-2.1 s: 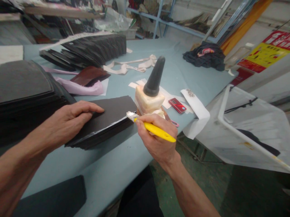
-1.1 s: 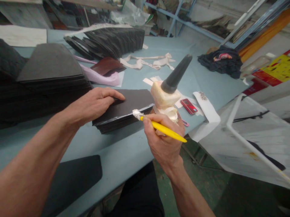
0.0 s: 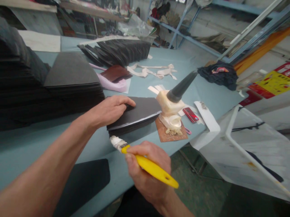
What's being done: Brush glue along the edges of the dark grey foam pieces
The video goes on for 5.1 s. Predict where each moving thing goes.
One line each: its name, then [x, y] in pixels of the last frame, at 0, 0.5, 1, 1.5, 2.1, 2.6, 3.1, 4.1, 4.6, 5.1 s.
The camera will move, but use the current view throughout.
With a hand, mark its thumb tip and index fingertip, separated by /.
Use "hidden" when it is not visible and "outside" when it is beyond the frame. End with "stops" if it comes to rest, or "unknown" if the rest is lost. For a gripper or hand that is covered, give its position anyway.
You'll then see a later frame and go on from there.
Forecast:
yellow-handled glue brush: [141, 161] [182, 105] [172, 99] [167, 99] [172, 92] [169, 92] [150, 94] [120, 84] [120, 82] [127, 77]
left hand: [126, 107]/[134, 107] [133, 109]/[136, 108] [133, 110]/[137, 108] [132, 109]/[137, 108] [132, 110]/[138, 109] [131, 110]/[138, 108] [131, 113]/[138, 110] [134, 119]/[137, 116] [133, 118]/[137, 117] [134, 116]/[137, 111]
right hand: [130, 153]/[128, 158] [176, 99]/[172, 103] [165, 94]/[162, 98] [163, 93]/[159, 98] [164, 87]/[163, 94] [161, 88]/[159, 95] [142, 88]/[141, 96] [108, 82]/[114, 93] [108, 80]/[115, 89] [115, 77]/[125, 88]

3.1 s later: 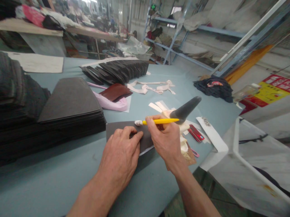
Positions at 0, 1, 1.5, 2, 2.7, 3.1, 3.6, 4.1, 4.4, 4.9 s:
yellow-handled glue brush: [156, 122] [124, 113] [124, 111] [131, 107] [145, 106] [147, 107] [154, 106] [169, 107] [161, 108] [132, 104]
left hand: [135, 141]/[142, 135] [139, 148]/[141, 143] [138, 147]/[141, 144] [138, 145]/[141, 137] [139, 145]/[143, 134] [140, 144]/[143, 133] [140, 144]/[142, 133] [140, 144]/[143, 133] [139, 144]/[143, 134] [139, 145]/[141, 139]
right hand: [148, 117]/[146, 123] [111, 113]/[117, 123] [112, 111]/[118, 119] [119, 107]/[129, 118] [135, 107]/[145, 117] [138, 106]/[144, 116] [144, 105]/[149, 115] [159, 107]/[169, 118] [152, 109]/[164, 118] [118, 106]/[129, 118]

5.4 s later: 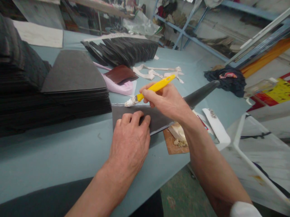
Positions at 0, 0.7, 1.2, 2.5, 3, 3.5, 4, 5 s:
yellow-handled glue brush: [150, 90] [156, 94] [135, 92] [173, 96] [170, 96] [179, 96] [186, 98] [205, 156]
right hand: [143, 92]/[142, 97] [143, 100]/[145, 100] [124, 98]/[124, 98] [163, 101]/[161, 101] [159, 101]/[158, 101] [170, 101]/[168, 100] [178, 102]/[174, 102] [229, 156]/[200, 145]

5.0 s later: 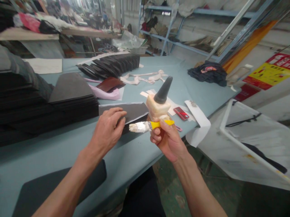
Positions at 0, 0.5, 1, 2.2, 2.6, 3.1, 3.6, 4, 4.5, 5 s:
yellow-handled glue brush: [153, 125] [157, 136] [165, 151] outside outside outside outside outside outside outside
left hand: [123, 119]/[126, 115] [130, 145]/[130, 146] [128, 160]/[128, 158] outside outside outside outside outside outside outside
right hand: [160, 120]/[154, 121] [167, 130]/[158, 132] [168, 150]/[160, 148] outside [147, 212]/[146, 211] [131, 215]/[131, 213] [126, 211]/[126, 211] [129, 211]/[127, 212] outside outside

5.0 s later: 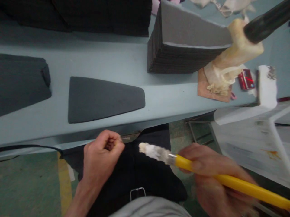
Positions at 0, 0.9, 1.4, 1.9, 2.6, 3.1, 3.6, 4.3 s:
yellow-handled glue brush: [197, 168] [170, 143] [170, 147] [200, 163] [168, 145] [164, 163] [166, 154] [168, 143]
left hand: [117, 142]/[119, 146] [131, 142]/[133, 144] [130, 142]/[129, 149] [119, 143]/[117, 147] [130, 147]/[131, 149] [128, 146]/[127, 152] [118, 143]/[118, 149] [125, 141]/[128, 147]
right hand: [198, 171]/[190, 171] [173, 144]/[167, 147] [165, 148]/[160, 151] [188, 162]/[186, 175] [171, 143]/[162, 146] [158, 160]/[151, 166] unknown

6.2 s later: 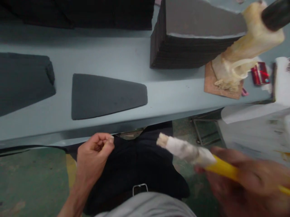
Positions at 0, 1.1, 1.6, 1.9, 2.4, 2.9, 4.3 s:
yellow-handled glue brush: [222, 168] [181, 135] [164, 130] [155, 129] [156, 128] [162, 133] [159, 145]
left hand: [116, 138]/[115, 142] [129, 133]/[135, 136] [136, 138]/[139, 145] [138, 135]/[138, 146] [143, 136]/[140, 153] [131, 135]/[132, 146] [77, 157]/[114, 179]
right hand: [216, 171]/[208, 184] [191, 136]/[183, 137] [145, 144]/[145, 140] [142, 140]/[140, 139] [144, 137]/[143, 138] [152, 138]/[152, 143] [142, 152]/[144, 156]

